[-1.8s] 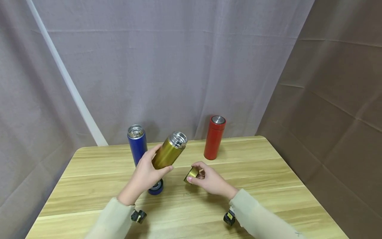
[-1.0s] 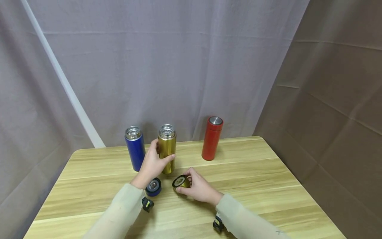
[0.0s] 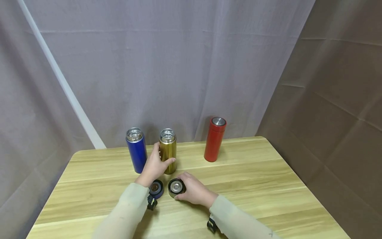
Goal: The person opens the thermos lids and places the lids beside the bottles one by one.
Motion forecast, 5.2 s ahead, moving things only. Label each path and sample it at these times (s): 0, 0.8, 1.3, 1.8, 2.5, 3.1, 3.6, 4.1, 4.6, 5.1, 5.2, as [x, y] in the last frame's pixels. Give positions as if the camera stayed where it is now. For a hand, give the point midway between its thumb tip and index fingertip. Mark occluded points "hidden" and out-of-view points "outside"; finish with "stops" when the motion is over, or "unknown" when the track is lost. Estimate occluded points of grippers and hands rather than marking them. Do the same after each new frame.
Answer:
red thermos bottle: [214, 143] [214, 143] [214, 143] [214, 143] [214, 143] [214, 143] [213, 144] [208, 151] [199, 154] [182, 168] [175, 171]
red thermos lid: [218, 124] [218, 124] [218, 124] [218, 124] [218, 124] [218, 124] [217, 125] [214, 133] [212, 136] [203, 154] [201, 158]
left hand: [176, 151] [176, 148] [175, 147] [172, 157] [196, 159] [209, 150] [213, 147] [213, 149] [210, 155] [191, 167] [186, 167]
right hand: [182, 188] [182, 189] [182, 188] [195, 174] [222, 155] [234, 125] [223, 124] [220, 134] [219, 137] [209, 150] [206, 153]

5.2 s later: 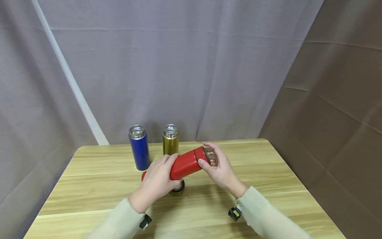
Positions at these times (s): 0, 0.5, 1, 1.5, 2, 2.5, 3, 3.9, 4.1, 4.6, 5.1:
red thermos bottle: [175, 169] [165, 171] [166, 176] [171, 181] [162, 174] [161, 174] [161, 174] [159, 174] stops
red thermos lid: [202, 157] [197, 164] [195, 166] [196, 169] [195, 168] [194, 169] [193, 169] stops
left hand: [187, 166] [179, 167] [178, 173] [184, 182] [176, 172] [175, 171] [174, 172] [173, 172] stops
right hand: [207, 152] [200, 158] [198, 163] [197, 167] [200, 159] [198, 164] [197, 166] [197, 162] [198, 163] [197, 167] [196, 170]

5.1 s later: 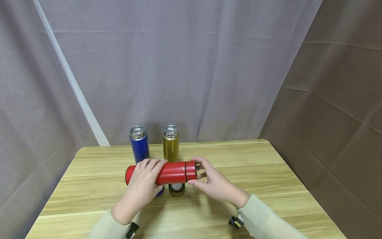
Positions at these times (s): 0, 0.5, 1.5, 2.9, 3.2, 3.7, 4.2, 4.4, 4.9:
right hand: [196, 171] [196, 167] [196, 168] [200, 163] [201, 164] [199, 169] [198, 169] [198, 170] [197, 174]

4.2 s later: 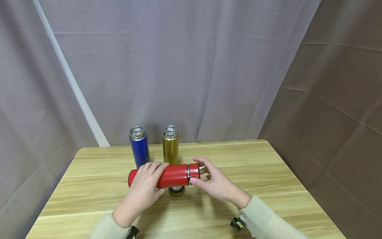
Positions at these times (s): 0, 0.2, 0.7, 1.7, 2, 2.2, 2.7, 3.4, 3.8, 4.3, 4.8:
red thermos bottle: [159, 177] [159, 177] [159, 178] [160, 173] [166, 169] [169, 166] [178, 163] [190, 156] [193, 153] [196, 154] [198, 150]
red thermos lid: [194, 173] [194, 175] [195, 176] [200, 174] [201, 174] [202, 175] [203, 181] [206, 186] [206, 187] [205, 187] [203, 185]
left hand: [174, 175] [174, 175] [173, 176] [170, 172] [173, 169] [178, 167] [189, 161] [199, 155] [203, 153] [205, 154] [206, 151]
right hand: [198, 169] [198, 170] [197, 174] [202, 171] [204, 171] [205, 172] [206, 178] [209, 184] stops

